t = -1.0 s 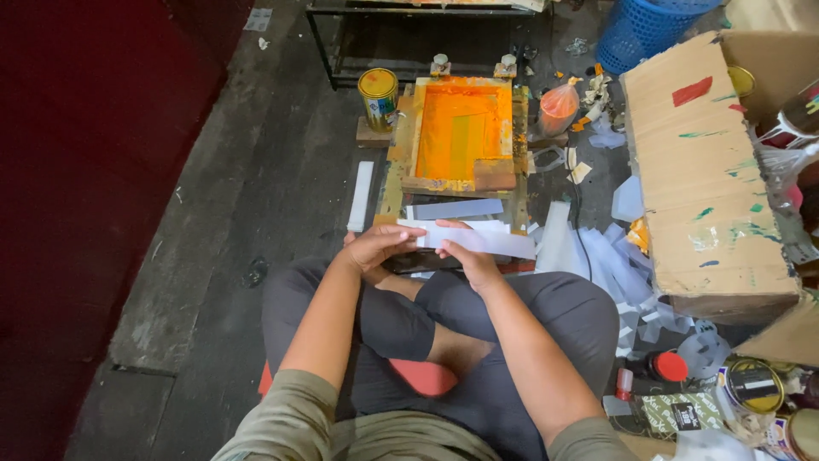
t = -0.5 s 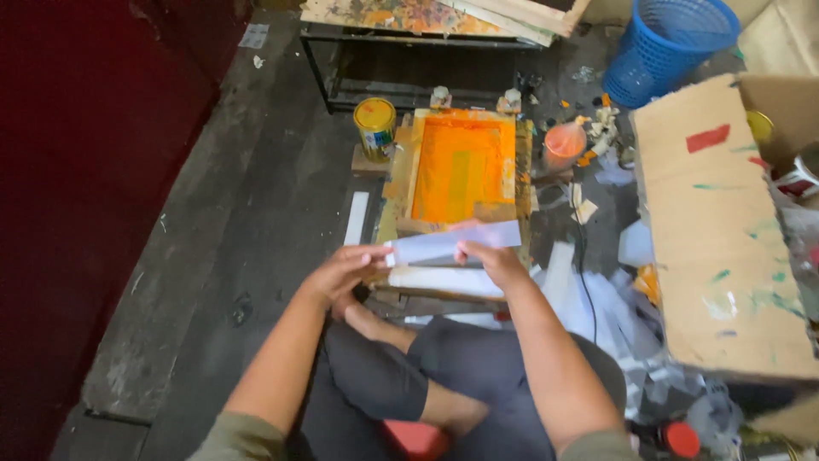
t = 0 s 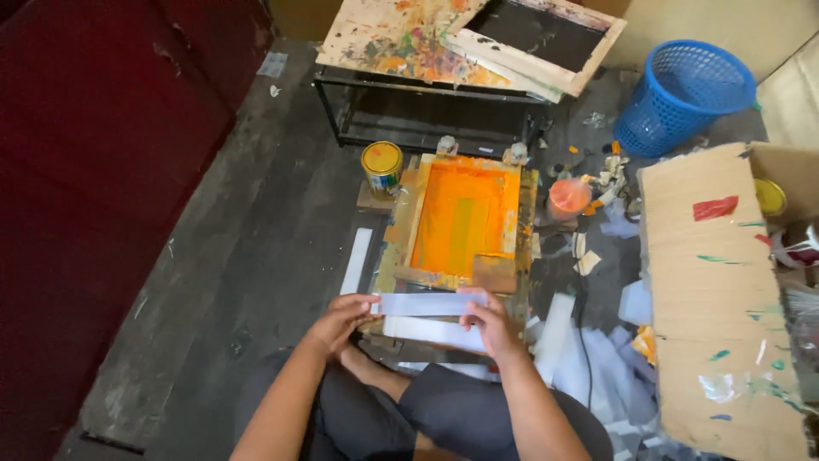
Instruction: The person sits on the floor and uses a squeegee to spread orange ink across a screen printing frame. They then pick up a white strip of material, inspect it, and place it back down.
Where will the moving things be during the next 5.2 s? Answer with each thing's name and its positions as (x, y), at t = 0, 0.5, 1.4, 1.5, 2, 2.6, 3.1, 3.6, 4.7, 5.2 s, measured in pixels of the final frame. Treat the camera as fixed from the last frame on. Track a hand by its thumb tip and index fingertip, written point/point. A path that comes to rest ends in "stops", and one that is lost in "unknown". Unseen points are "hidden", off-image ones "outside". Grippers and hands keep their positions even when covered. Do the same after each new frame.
translucent white strip: (429, 303) (417, 301) (422, 303) (423, 303) (424, 295) (439, 289) (448, 295) (454, 298) (479, 304) (505, 325)
left hand: (369, 304)/(378, 295) (360, 302)/(358, 291) (461, 308)/(450, 288) (458, 309)/(446, 289) (400, 294)/(401, 298) (383, 290)/(384, 287) (382, 297)/(389, 289) (402, 307)/(400, 291) (417, 312)/(410, 294) (447, 322)/(437, 305)
right hand: (469, 303)/(460, 291) (473, 302)/(462, 292) (465, 312)/(457, 296) (464, 316)/(458, 298) (486, 305)/(480, 289) (501, 297)/(498, 288) (514, 297)/(509, 289) (517, 293)/(513, 289) (502, 312)/(488, 279) (463, 335)/(450, 311)

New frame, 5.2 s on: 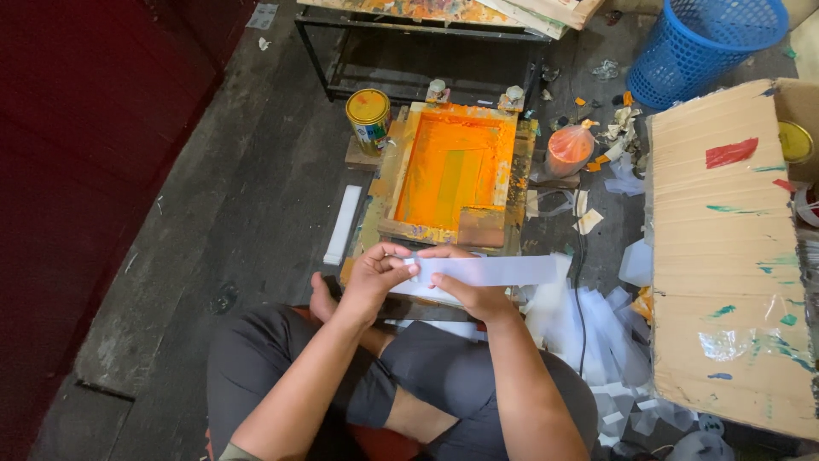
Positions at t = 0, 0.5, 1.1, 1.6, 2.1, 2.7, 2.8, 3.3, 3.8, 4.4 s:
translucent white strip: (481, 270) (481, 267) (435, 255) (406, 244) (398, 240) (400, 236) (400, 235) (399, 241) (387, 254) (409, 249)
left hand: (420, 268)/(411, 251) (419, 271)/(409, 249) (372, 244)/(363, 230) (345, 232)/(330, 223) (336, 230)/(319, 223) (337, 231)/(320, 216) (339, 231)/(321, 213) (332, 239)/(346, 216) (413, 250)/(427, 230) (441, 250)/(450, 241)
right hand: (432, 278)/(420, 254) (434, 271)/(422, 256) (453, 256)/(446, 239) (454, 252)/(448, 235) (455, 248)/(451, 231) (468, 242)/(466, 233) (468, 241)/(467, 228) (468, 243)/(467, 230) (453, 256)/(451, 240) (440, 268)/(439, 250)

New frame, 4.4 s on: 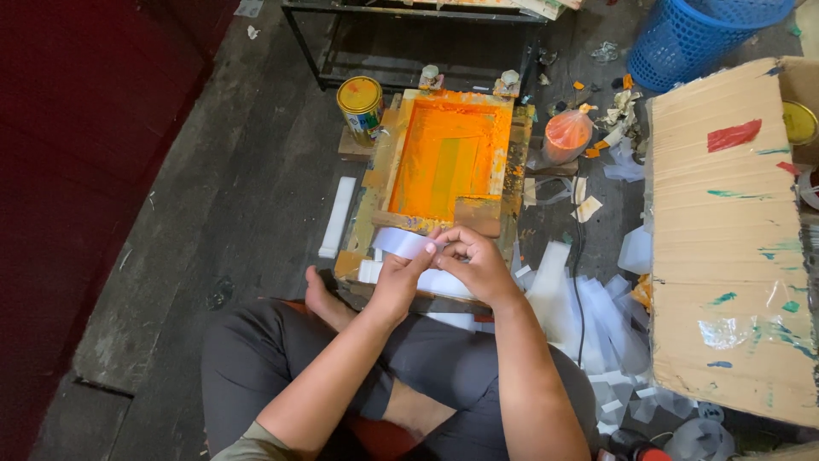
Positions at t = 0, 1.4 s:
left hand: (434, 242)/(443, 233) (350, 248)/(360, 234)
right hand: (433, 260)/(432, 243) (477, 256)/(474, 236)

